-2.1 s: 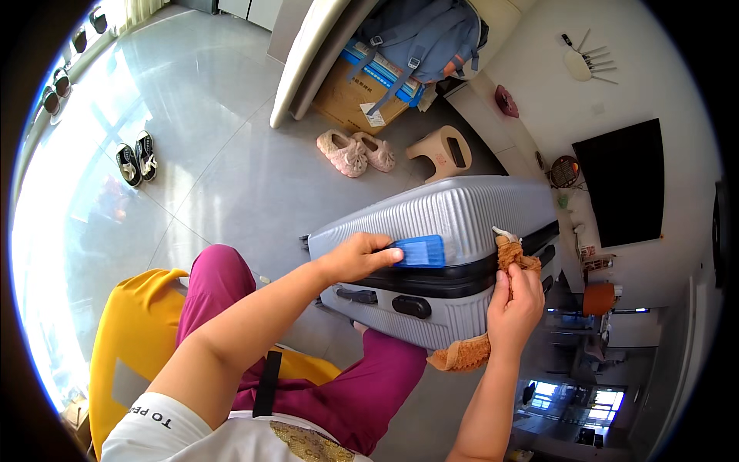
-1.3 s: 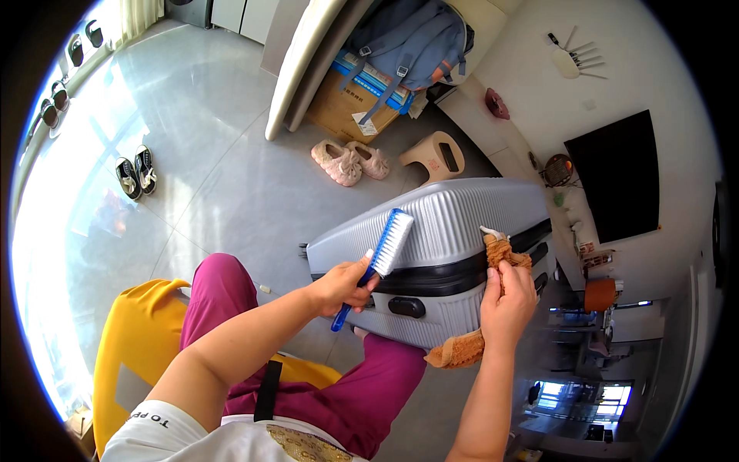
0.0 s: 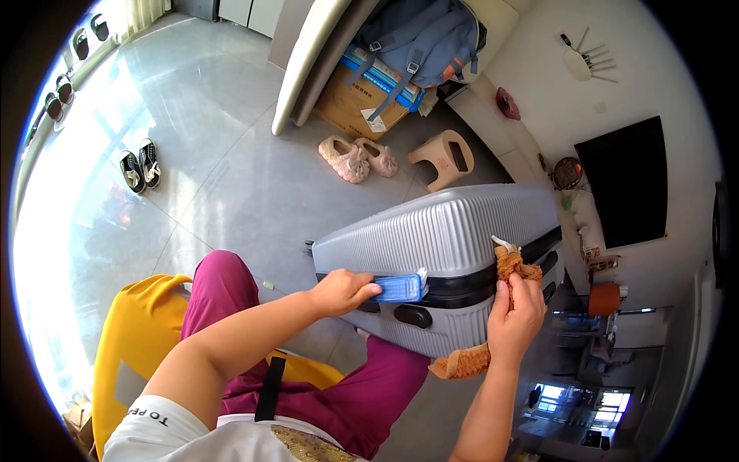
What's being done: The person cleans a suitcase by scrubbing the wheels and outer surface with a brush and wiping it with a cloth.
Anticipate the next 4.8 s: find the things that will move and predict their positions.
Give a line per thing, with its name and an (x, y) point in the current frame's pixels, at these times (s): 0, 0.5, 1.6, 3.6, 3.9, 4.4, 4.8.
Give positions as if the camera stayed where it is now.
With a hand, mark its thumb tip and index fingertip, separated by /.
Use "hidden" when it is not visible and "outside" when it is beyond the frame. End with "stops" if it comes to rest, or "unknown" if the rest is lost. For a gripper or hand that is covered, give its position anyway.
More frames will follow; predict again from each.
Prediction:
blue scrub brush with white bristles: (393, 289) (385, 272) (415, 260) (366, 254) (374, 265) (391, 265) (402, 251)
left hand: (378, 286)/(363, 288) (374, 276)/(360, 281) (402, 261)/(383, 267) (365, 249)/(367, 281) (366, 275)/(364, 296) (379, 265)/(362, 267) (388, 251)/(373, 255)

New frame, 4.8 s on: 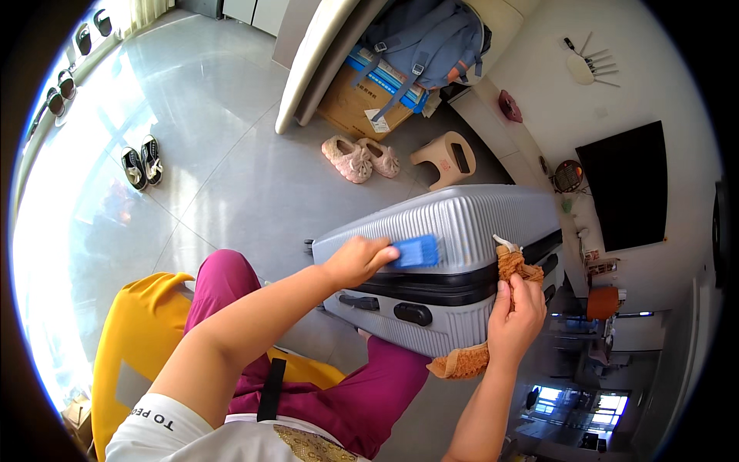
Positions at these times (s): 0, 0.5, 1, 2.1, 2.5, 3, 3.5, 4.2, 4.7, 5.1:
blue scrub brush with white bristles: (409, 253) (500, 191) (503, 287) (494, 245) (488, 217) (491, 227) (495, 223) (499, 219) (478, 186) (500, 203)
orange-brown cloth: (514, 267) (510, 268) (554, 304) (485, 309) (434, 295) (432, 294) (441, 319) (444, 309) (456, 308) (418, 284)
gray ribbed hard-shell suitcase: (443, 267) (451, 266) (497, 259) (493, 251) (480, 248) (485, 252) (487, 252) (488, 254) (470, 244) (478, 262)
left hand: (395, 252)/(380, 256) (485, 191)/(457, 208) (502, 284)/(487, 261) (506, 250)/(487, 228) (497, 223)/(463, 216) (503, 234)/(474, 220) (508, 228)/(469, 223) (507, 224)/(465, 228) (485, 194)/(462, 186) (513, 211)/(483, 201)
right hand: (503, 284)/(510, 278) (501, 280)/(507, 276) (576, 309)/(576, 305) (480, 293)/(483, 297) (432, 293)/(428, 293) (451, 284)/(445, 281) (451, 301)/(445, 298) (448, 292)/(449, 291) (460, 292)/(459, 292) (419, 278)/(411, 275)

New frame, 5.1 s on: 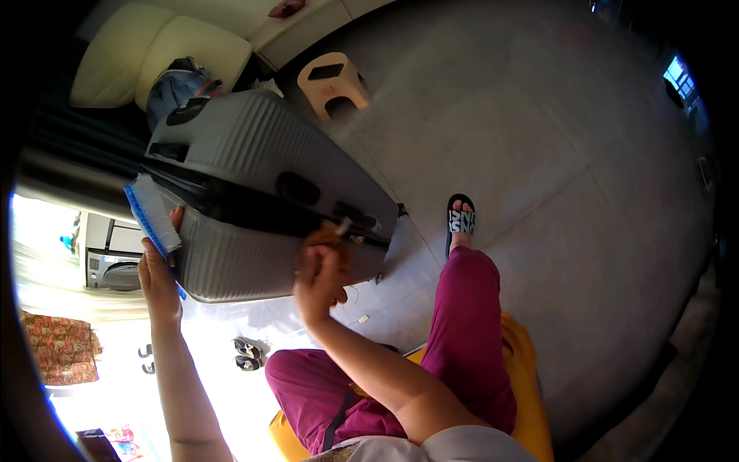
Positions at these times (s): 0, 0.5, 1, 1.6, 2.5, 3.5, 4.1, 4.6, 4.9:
blue scrub brush with white bristles: (155, 228) (163, 212) (239, 346) (305, 314) (391, 247) (379, 229) (363, 225) (349, 257) (351, 248)
orange-brown cloth: (327, 247) (325, 261) (297, 329) (285, 328) (365, 255) (369, 254) (354, 261) (343, 249) (336, 253)
gray ribbed hard-shell suitcase: (266, 199) (257, 202) (252, 203) (252, 203) (280, 208) (299, 200) (290, 210) (278, 204) (273, 207)
left hand: (139, 242)/(175, 220) (149, 232)/(181, 237) (230, 351)/(244, 318) (298, 337)/(320, 329) (370, 250)/(350, 221) (365, 247)/(355, 222) (351, 255)/(341, 230) (339, 238)/(330, 219) (331, 244)/(324, 224)
right hand: (307, 250)/(311, 251) (315, 265)/(318, 264) (285, 322)/(290, 316) (315, 375)/(322, 336) (379, 265)/(381, 260) (371, 249)/(380, 241) (352, 252)/(368, 235) (350, 282)/(356, 268) (347, 271)/(356, 257)

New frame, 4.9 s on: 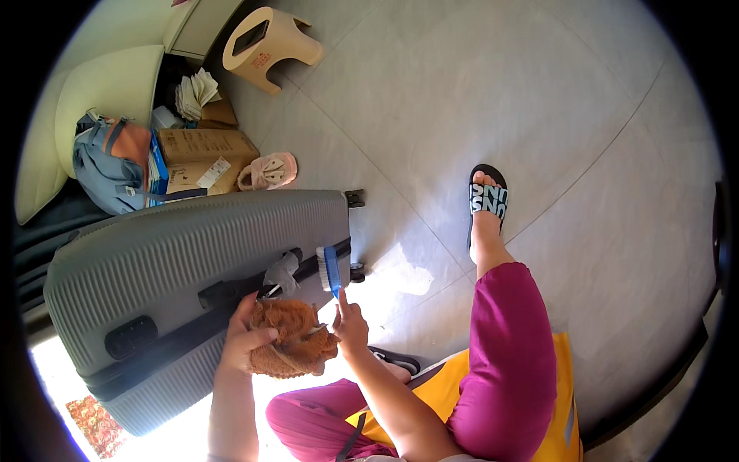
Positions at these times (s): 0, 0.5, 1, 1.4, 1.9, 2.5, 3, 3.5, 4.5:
blue scrub brush with white bristles: (331, 275) (347, 244) (333, 240) (357, 244) (324, 241) (363, 233) (300, 241) (319, 259) (330, 231)
orange-brown cloth: (290, 337) (293, 358) (296, 360) (295, 358) (293, 353) (295, 367) (280, 338) (279, 339) (267, 225)
gray ribbed hard-shell suitcase: (194, 292) (197, 297) (197, 302) (197, 298) (196, 299) (194, 303) (187, 292) (187, 297) (173, 240)
left hand: (274, 336)/(267, 288) (280, 358)/(276, 317) (281, 360)/(279, 316) (282, 357)/(278, 314) (279, 356)/(275, 310) (284, 368)/(285, 325) (266, 337)/(265, 296) (264, 336)/(262, 292) (212, 187)/(247, 178)
right hand: (333, 306)/(341, 285) (344, 276)/(351, 263) (332, 273)/(342, 256) (354, 271)/(358, 258) (325, 281)/(329, 263) (361, 255)/(365, 245) (313, 282)/(316, 259) (328, 293)/(332, 272) (329, 260)/(332, 246)

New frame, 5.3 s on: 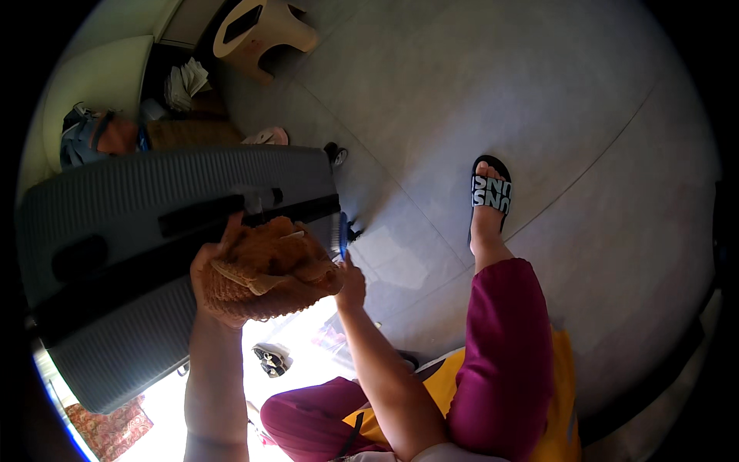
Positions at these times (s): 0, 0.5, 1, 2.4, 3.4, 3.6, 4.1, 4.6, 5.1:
blue scrub brush with white bristles: (342, 237) (354, 235) (215, 304) (192, 199) (201, 240) (204, 242) (204, 255) (204, 238) (206, 251)
orange-brown cloth: (273, 270) (280, 308) (283, 398) (316, 226) (304, 279) (313, 247) (332, 250) (342, 235) (334, 247)
gray ribbed hard-shell suitcase: (171, 256) (157, 259) (157, 259) (164, 245) (180, 260) (182, 262) (183, 271) (180, 262) (180, 276)
left hand: (218, 237)/(246, 212) (278, 305)/(258, 267) (264, 337)/(282, 332) (188, 212)/(213, 214) (197, 257)/(222, 257) (202, 264)/(225, 264) (207, 274)/(229, 284) (203, 260)/(227, 262) (208, 270)/(227, 281)
right hand: (333, 266)/(340, 252) (346, 267)/(353, 254) (268, 353)/(256, 330) (292, 238)/(309, 208) (311, 262)/(304, 246) (296, 259)/(322, 234) (325, 260)/(329, 243) (335, 246)/(335, 237) (326, 261)/(329, 249)

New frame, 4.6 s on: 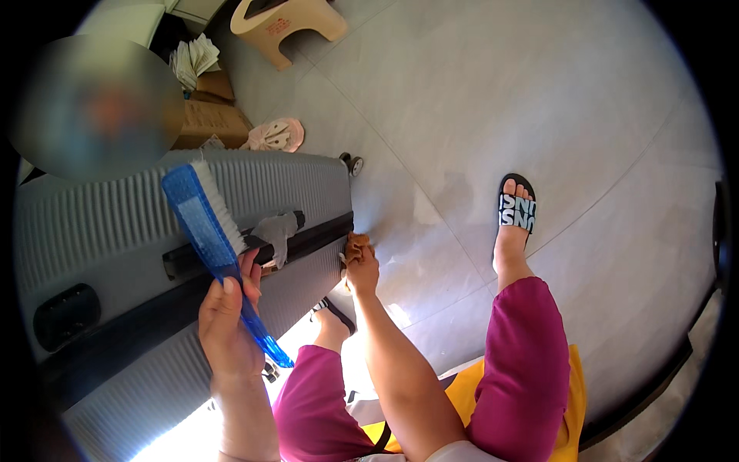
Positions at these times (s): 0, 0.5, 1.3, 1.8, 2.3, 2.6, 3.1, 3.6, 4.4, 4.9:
blue scrub brush with white bristles: (217, 254) (218, 270) (223, 314) (220, 292) (222, 282) (226, 315) (234, 342) (227, 321) (217, 282) (215, 252)
orange-brown cloth: (354, 247) (345, 260) (305, 252) (322, 236) (340, 217) (340, 243) (335, 243) (327, 261) (333, 268) (325, 257)
gray ribbed hard-shell suitcase: (179, 277) (179, 292) (168, 306) (165, 300) (162, 294) (171, 311) (174, 308) (174, 308) (172, 297) (173, 284)
left hand: (217, 283)/(247, 285) (222, 294)/(245, 307) (229, 341)/(249, 347) (225, 325)/(246, 321) (229, 312)/(250, 320) (233, 344)/(253, 347) (239, 364)/(255, 372) (232, 348)/(252, 359) (223, 307)/(247, 322) (221, 276)/(247, 292)
right hand: (347, 259)/(346, 249) (337, 275)/(340, 262) (312, 265)/(311, 248) (326, 244)/(329, 238) (335, 223)/(329, 204) (341, 246)/(347, 237) (335, 240)/(339, 242) (326, 267)/(331, 265) (328, 274)/(330, 269) (326, 261)/(330, 251)

